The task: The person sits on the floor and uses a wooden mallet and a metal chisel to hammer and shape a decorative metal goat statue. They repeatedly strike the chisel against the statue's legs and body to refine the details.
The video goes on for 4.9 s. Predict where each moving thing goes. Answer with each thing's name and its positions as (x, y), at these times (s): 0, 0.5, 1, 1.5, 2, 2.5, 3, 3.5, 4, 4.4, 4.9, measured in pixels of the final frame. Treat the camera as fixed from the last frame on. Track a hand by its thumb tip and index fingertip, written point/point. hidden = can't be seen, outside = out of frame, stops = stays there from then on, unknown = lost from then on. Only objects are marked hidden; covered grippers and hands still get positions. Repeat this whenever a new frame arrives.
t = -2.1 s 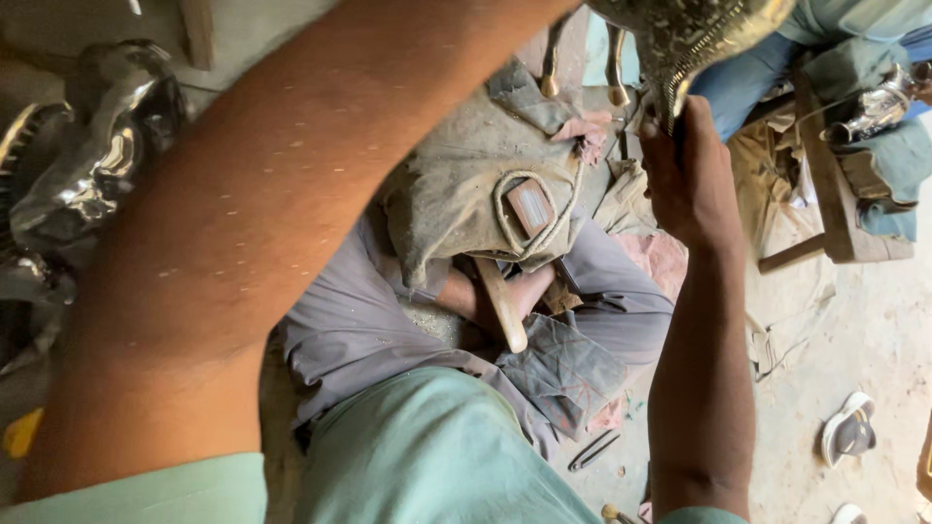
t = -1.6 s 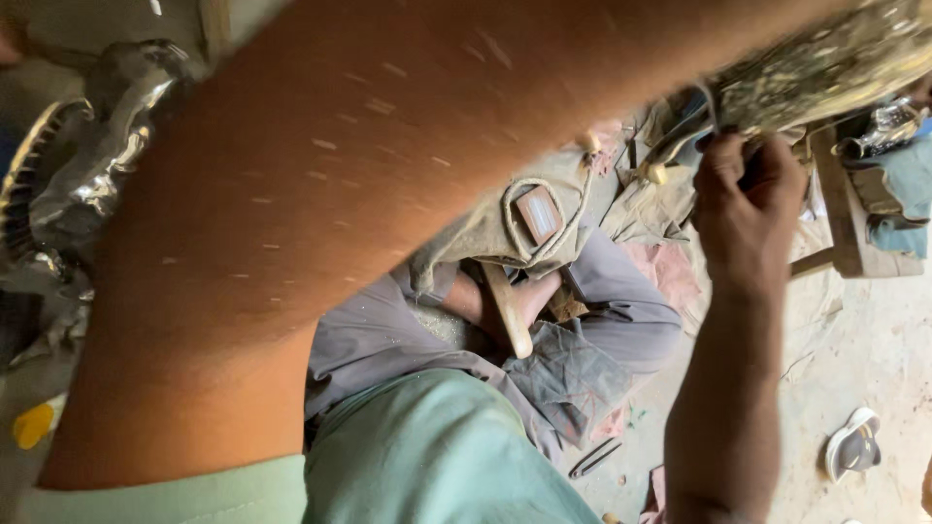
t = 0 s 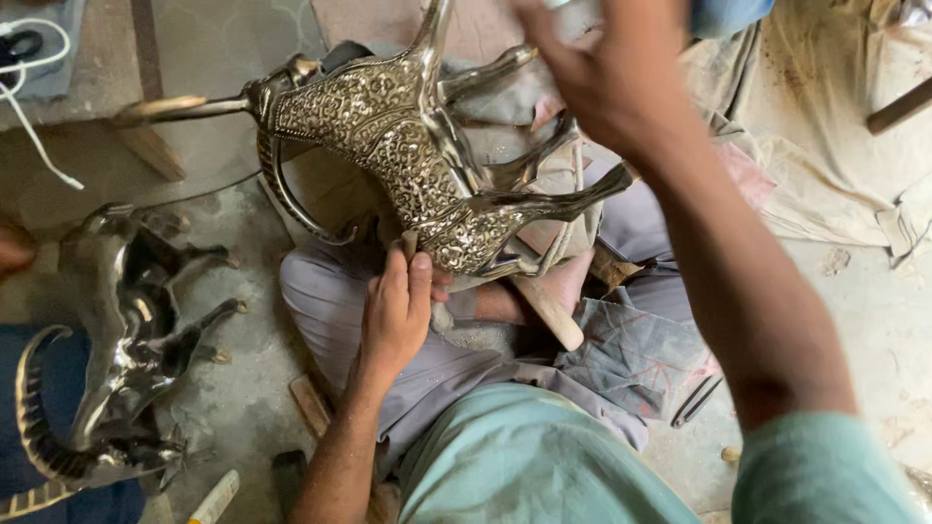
engraved metal goat statue: (400, 153) (428, 137) (425, 127) (425, 126) (422, 125) (419, 127) (418, 128) (416, 137) (392, 124) (386, 149) (352, 154)
flat wooden mallet: (545, 306) (520, 302) (660, 285) (721, 211) (672, 205) (726, 178) (707, 173) (617, 141) (605, 128) (603, 129) (696, 228)
metal chisel: (411, 247) (447, 138) (546, 156) (549, 174) (554, 176) (538, 171) (514, 164) (423, 181) (226, 170) (143, 231) (505, 104)
left hand: (427, 253)/(430, 253) (483, 186)/(452, 155) (536, 178)/(556, 135) (518, 171)/(555, 161) (519, 174)/(553, 170) (513, 180)/(531, 168) (516, 181)/(511, 161) (450, 187)/(441, 174) (244, 169)/(223, 148) (196, 243)/(166, 226) (530, 142)/(520, 103)
right hand: (542, 30)/outside (514, 313)/(537, 278) (627, 346)/(653, 318) (643, 260)/(678, 245) (652, 250)/(679, 209) (669, 238)/(683, 204) (680, 213)/(701, 179) (566, 182)/(615, 153) (550, 150)/(589, 131) (552, 162)/(588, 134) (624, 270)/(658, 241)

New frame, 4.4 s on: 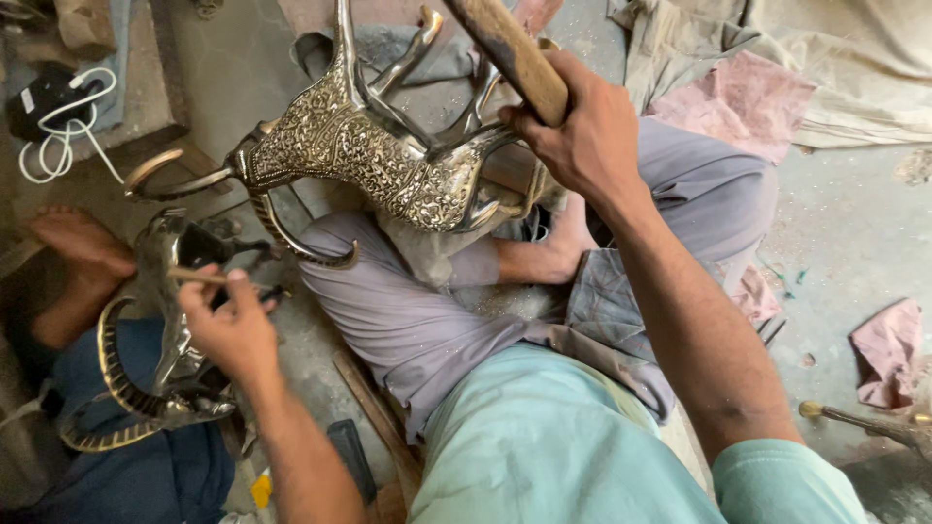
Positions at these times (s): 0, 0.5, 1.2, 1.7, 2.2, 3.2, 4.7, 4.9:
engraved metal goat statue: (371, 153) (347, 165) stops
flat wooden mallet: (524, 65) (670, 138) (769, 39) (787, 72) (756, 56) (740, 106) (725, 101) (737, 101)
metal chisel: (207, 278) (418, 79) (556, 37) (562, 56) (567, 57) (573, 81) stops
left hand: (247, 277)/(223, 269) (462, 106)/(432, 72) (579, 68)/(553, 24) (586, 76)/(564, 29) (589, 83)/(572, 39) (575, 99)/(582, 48) (576, 110)/(573, 62) (571, 115)/(565, 71)
right hand: (509, 114)/(542, 71) (630, 205)/(667, 161) (820, 81)/(797, 44) (800, 83)/(789, 34) (788, 96)/(779, 43) (746, 127)/(756, 78) (730, 136)/(744, 88) (741, 133)/(760, 86)

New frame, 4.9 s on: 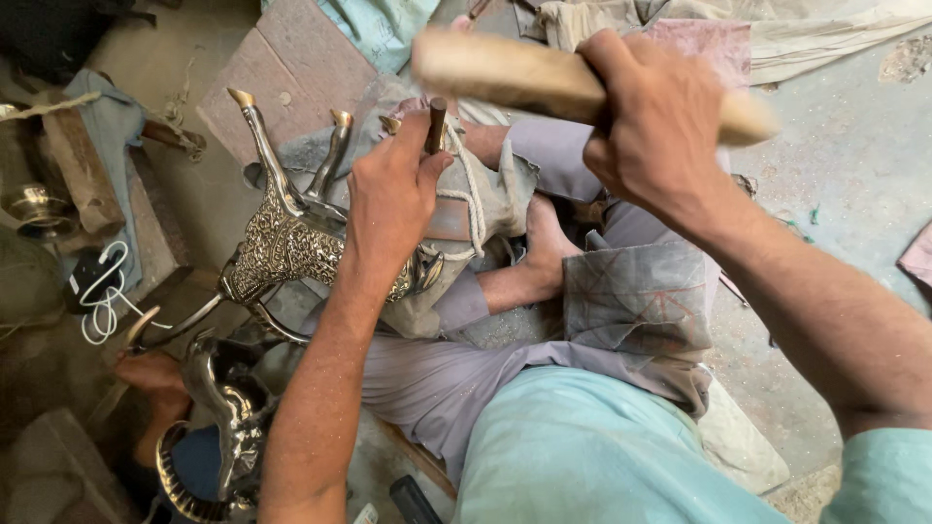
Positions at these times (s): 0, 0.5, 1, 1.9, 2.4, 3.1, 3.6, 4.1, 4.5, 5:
flat wooden mallet: (590, 87) (610, 100) (597, 80) (553, 56) (567, 162) (609, 133) (607, 133) (581, 150) (582, 139) (569, 161)
metal chisel: (434, 131) (434, 139) (426, 137) (407, 140) (404, 140) (439, 144) (447, 154) (444, 161) (441, 168) (446, 174)
left hand: (450, 155)/(424, 122) (450, 159)/(424, 122) (452, 158)/(426, 134) (427, 163)/(400, 160) (418, 163)/(400, 135) (450, 165)/(436, 126) (446, 170)/(447, 138) (442, 177)/(445, 142) (441, 182)/(442, 148) (439, 183)/(446, 159)
right hand: (611, 112)/(600, 68) (600, 123)/(589, 67) (603, 112)/(590, 58) (580, 134)/(597, 68) (585, 212)/(589, 160) (600, 220)/(635, 138) (612, 213)/(630, 137) (598, 196)/(607, 134) (593, 192)/(600, 130) (586, 195)/(591, 141)

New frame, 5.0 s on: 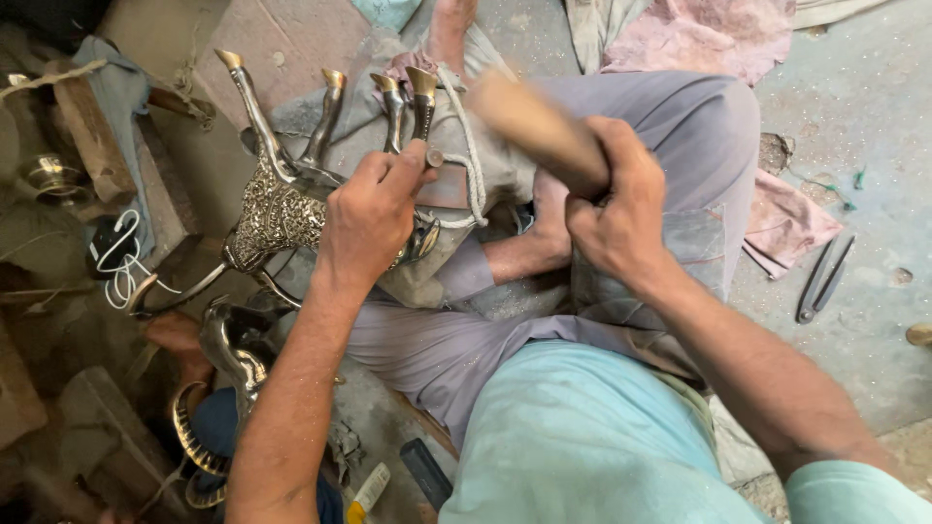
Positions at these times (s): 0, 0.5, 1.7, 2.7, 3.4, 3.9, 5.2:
flat wooden mallet: (561, 146) (559, 175) (550, 152) (513, 121) (561, 144) (556, 162) (533, 135)
metal chisel: (428, 164) hidden (398, 175) (389, 172) (344, 171) (404, 182) (400, 184)
left hand: (422, 175)/(426, 149) (418, 184)/(417, 156) (411, 177)/(394, 152) (405, 180)/(385, 154) (373, 179)/(349, 139) (419, 190)/(404, 162) (413, 198)/(397, 169)
right hand: (581, 182)/(584, 123) (575, 202)/(563, 145) (557, 171)/(552, 119) (559, 164)/(544, 108) (593, 214)/(606, 155) (578, 210)/(584, 149) (559, 171)/(547, 119)

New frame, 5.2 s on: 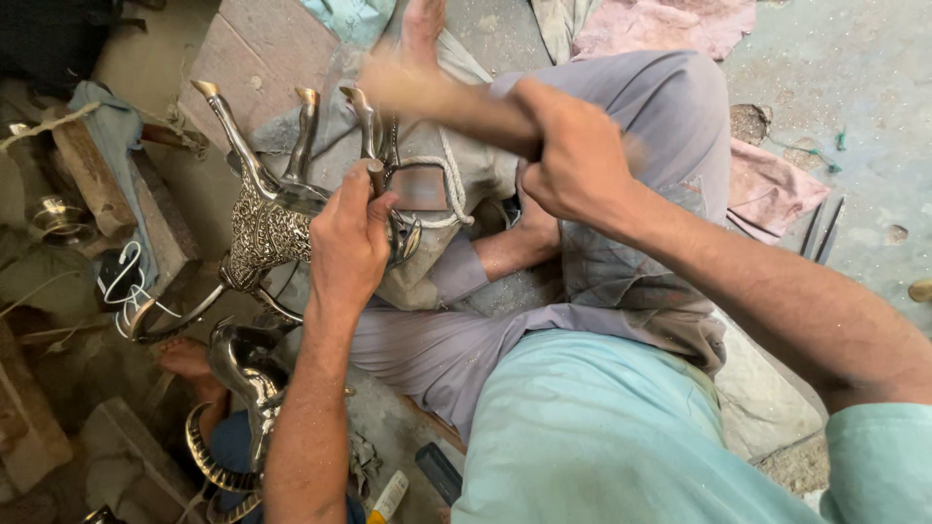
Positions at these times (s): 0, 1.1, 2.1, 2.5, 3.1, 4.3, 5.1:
flat wooden mallet: (502, 116) (504, 115) (521, 150) (514, 169) (500, 163) (523, 189) (530, 220)
metal chisel: (376, 180) (375, 190) (378, 211) (380, 211) (383, 208) (406, 213) (419, 223)
left hand: (390, 193)/(371, 166) (391, 200)/(368, 181) (389, 210)/(373, 187) (389, 215)/(377, 197) (394, 220)/(380, 193) (406, 228)/(405, 204) (417, 236)/(411, 218)
right hand: (533, 150)/(514, 98) (533, 137)/(503, 89) (542, 162)/(514, 129) (540, 181)/(516, 138) (527, 195)/(528, 142) (551, 215)/(543, 167) (559, 249)/(549, 202)

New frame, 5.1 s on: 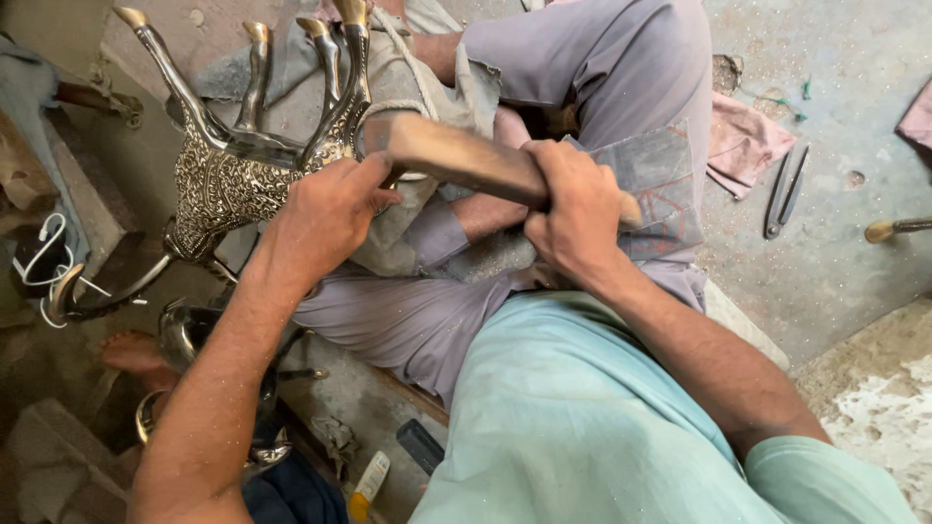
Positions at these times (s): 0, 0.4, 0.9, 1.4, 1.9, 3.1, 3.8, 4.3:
engraved metal goat statue: (259, 186) (259, 186) (259, 186) (259, 186) (259, 186) (259, 186) (247, 212) (250, 203)
flat wooden mallet: (507, 175) (498, 200) (506, 209) (526, 151) (520, 141) (532, 178) outside hidden
metal chisel: (387, 180) (391, 190) (397, 194) (288, 146) (375, 154) (359, 182) (209, 16) (230, 14)
left hand: (386, 195)/(377, 175) (394, 203)/(389, 178) (378, 211)/(394, 189) (330, 170)/(304, 150) (387, 182)/(363, 152) (362, 189)/(352, 166) (254, 26)/(217, 10) (271, 29)/(232, 19)
right hand: (538, 205)/(527, 152) (527, 230)/(519, 180) (520, 236)/(523, 193) (532, 218)/(553, 152) (544, 177)/(520, 114) (562, 212)/(549, 151) outside unknown

